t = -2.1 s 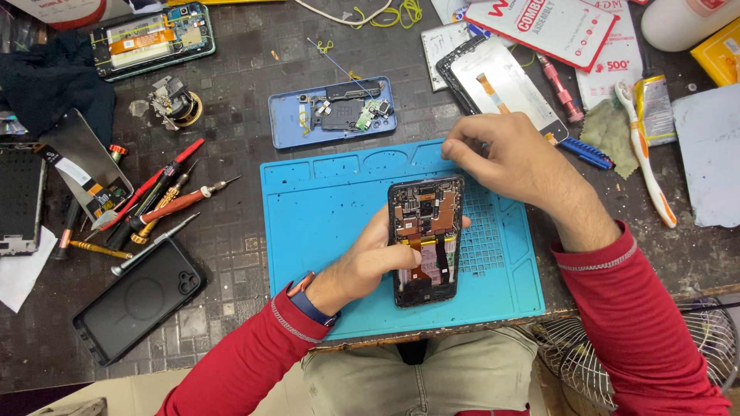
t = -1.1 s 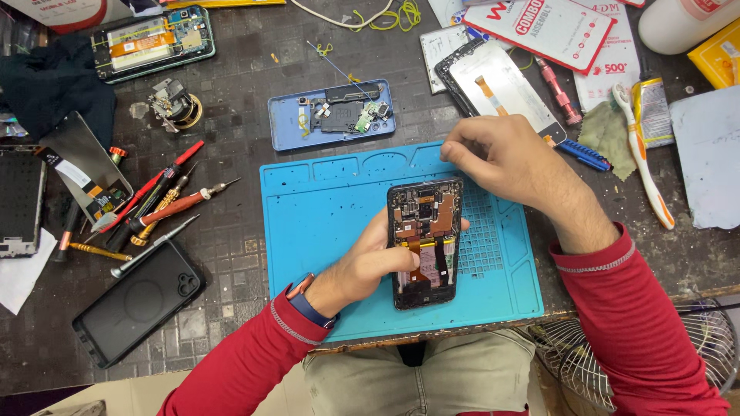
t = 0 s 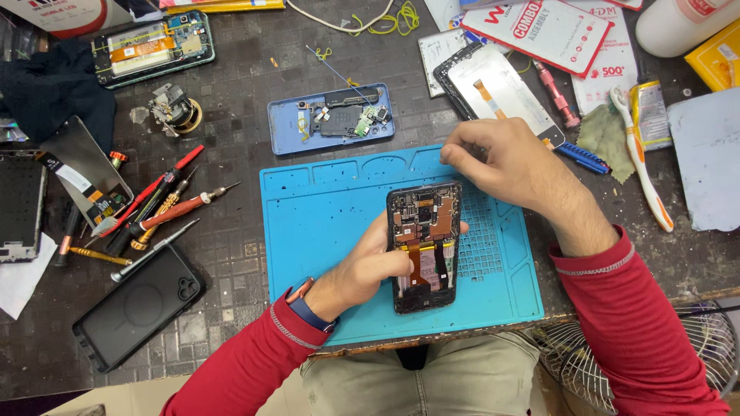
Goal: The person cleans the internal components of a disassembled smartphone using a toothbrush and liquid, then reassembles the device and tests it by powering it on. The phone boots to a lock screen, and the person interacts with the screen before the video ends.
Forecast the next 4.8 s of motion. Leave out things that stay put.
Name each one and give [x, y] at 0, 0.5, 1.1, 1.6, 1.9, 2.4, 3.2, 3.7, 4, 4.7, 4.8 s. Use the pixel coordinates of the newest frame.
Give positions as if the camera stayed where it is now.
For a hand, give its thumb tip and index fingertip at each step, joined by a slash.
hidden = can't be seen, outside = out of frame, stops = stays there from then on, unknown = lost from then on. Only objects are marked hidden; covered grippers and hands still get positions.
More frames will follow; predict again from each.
black smartphone with back cover removed: [424, 247] [422, 250] [383, 218] [388, 219] [392, 219] [392, 221] [386, 225] [385, 226] [387, 227] [399, 223] [401, 222]
left hand: [402, 266]/[445, 207] [404, 261]/[444, 207] [352, 199]/[397, 165] [357, 199]/[400, 167] [361, 199]/[410, 175] [365, 204]/[413, 181] [356, 200]/[393, 168] [348, 201]/[381, 168] [353, 201]/[384, 168] [376, 222]/[382, 167] [377, 222]/[381, 166]
right hand: [446, 155]/[449, 153] [449, 154]/[451, 152] [454, 148]/[457, 149] [426, 179]/[426, 178] [412, 198]/[422, 172] [414, 202]/[433, 176] [404, 227]/[416, 202] [398, 277]/[411, 225] [403, 271]/[414, 226] [420, 256]/[431, 234] [423, 256]/[433, 234]

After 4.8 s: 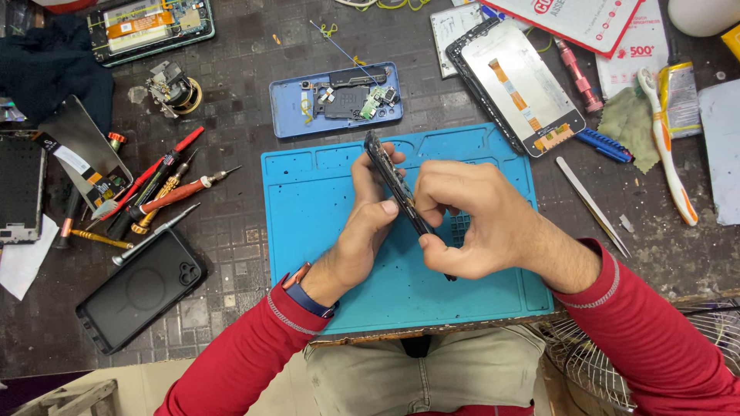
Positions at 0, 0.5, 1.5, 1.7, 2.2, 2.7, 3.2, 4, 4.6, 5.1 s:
black smartphone with back cover removed: [408, 206] [414, 206] [423, 172] [416, 167] [415, 194] [418, 204] stops
left hand: [384, 206]/[390, 147] [387, 212]/[390, 146] [407, 180]/[385, 143] [403, 175]/[377, 137] [403, 174]/[401, 157] [401, 186]/[406, 173] [392, 180]/[402, 181] [387, 176]/[396, 184] [388, 176]/[393, 189] [388, 174]/[387, 192]
right hand: [430, 241]/[442, 218] [436, 239]/[447, 216] [464, 170]/[472, 168] [460, 161]/[465, 165] [457, 186]/[445, 191] [462, 151]/[458, 162] [457, 144]/[454, 147] [458, 148]/[458, 150] stops

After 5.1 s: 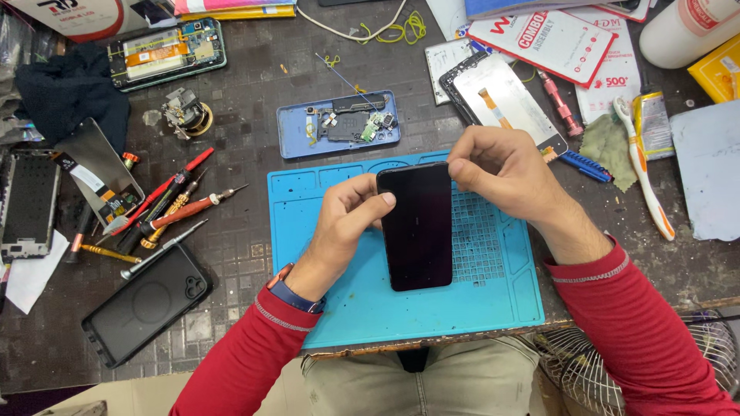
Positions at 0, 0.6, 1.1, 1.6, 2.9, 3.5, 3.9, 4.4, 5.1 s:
black smartphone with back cover removed: [416, 226] [417, 227] [417, 228] [418, 229] [414, 225] [416, 226] [420, 208] [391, 187] [408, 200]
left hand: [388, 195]/[387, 212] [389, 197]/[390, 209] [391, 199]/[398, 207] [391, 200]/[397, 207] [386, 194]/[403, 193] [389, 196]/[399, 201] [373, 177]/[397, 181] [352, 164]/[383, 171] [362, 171]/[383, 176]
right hand: [453, 170]/[455, 174] [453, 171]/[453, 172] [452, 172]/[442, 167] [452, 173]/[442, 167] [470, 177]/[479, 175] [462, 184]/[473, 184] [467, 178]/[478, 179] stops

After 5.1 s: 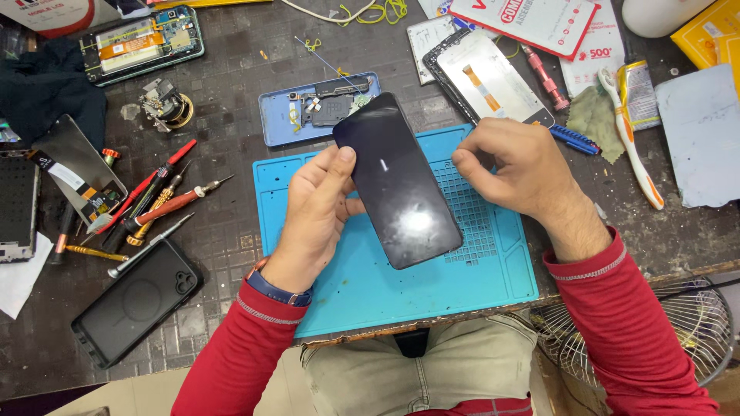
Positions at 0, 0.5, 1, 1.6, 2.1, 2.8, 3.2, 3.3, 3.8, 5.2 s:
black smartphone with back cover removed: [397, 181] [398, 188] [397, 186] [396, 194] [398, 195] [401, 201] [401, 202] [401, 203] [414, 209] [406, 204]
left hand: [347, 153]/[370, 157] [362, 163]/[373, 151] [363, 165]/[371, 149] [360, 162]/[377, 151] [364, 165]/[379, 153] [373, 177]/[379, 170] [368, 180]/[377, 175] [361, 177]/[376, 177] [372, 178]/[382, 179] [355, 168]/[360, 152]
right hand: [458, 155]/[467, 156] [441, 172]/[443, 180] [441, 186]/[441, 184] [435, 198]/[441, 195] [435, 202]/[443, 198] [438, 194]/[447, 194] [439, 195]/[447, 194] [439, 196]/[447, 193] [437, 212]/[438, 194] [431, 209]/[436, 192]

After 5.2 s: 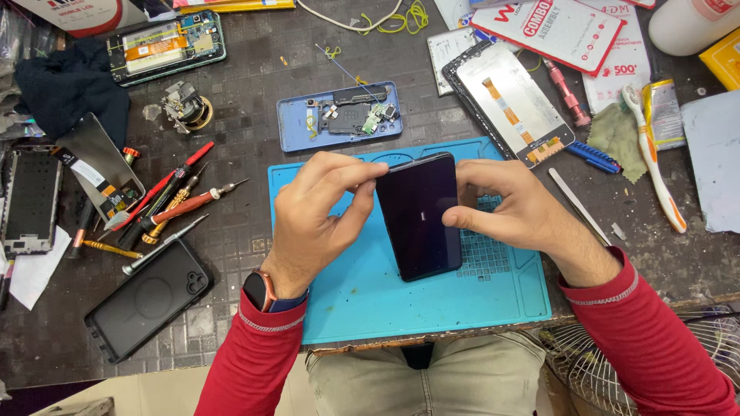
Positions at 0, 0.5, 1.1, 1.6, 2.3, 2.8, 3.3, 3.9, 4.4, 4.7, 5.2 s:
left hand: [371, 180]/[378, 166] [370, 180]/[373, 165] [368, 178]/[375, 165] [366, 183]/[369, 171] [369, 184]/[361, 181] [362, 177]/[353, 177] [366, 184]/[364, 172] [364, 181]/[362, 171] [365, 179]/[355, 176] [368, 183]/[358, 178] [372, 183]/[364, 174]

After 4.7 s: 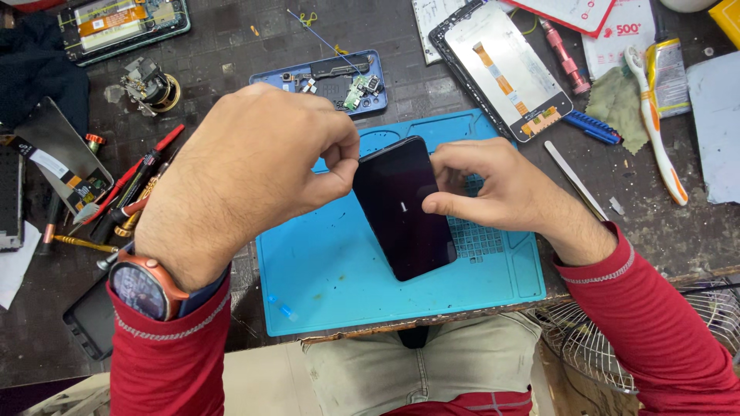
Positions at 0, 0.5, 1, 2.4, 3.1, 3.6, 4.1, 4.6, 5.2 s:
left hand: [345, 163]/[334, 159] [351, 163]/[340, 153] [339, 156]/[335, 145] [344, 163]/[348, 154] [349, 159]/[357, 151] [346, 171]/[352, 164] [350, 164]/[356, 163] [350, 161]/[355, 161] [341, 178]/[349, 160]
right hand: [426, 209]/[430, 187] [426, 208]/[432, 188] [429, 206]/[436, 187] [432, 208]/[441, 189] [432, 207]/[436, 188] [427, 213]/[438, 191] [429, 212]/[438, 192] [428, 211]/[438, 190] [430, 209]/[445, 191]

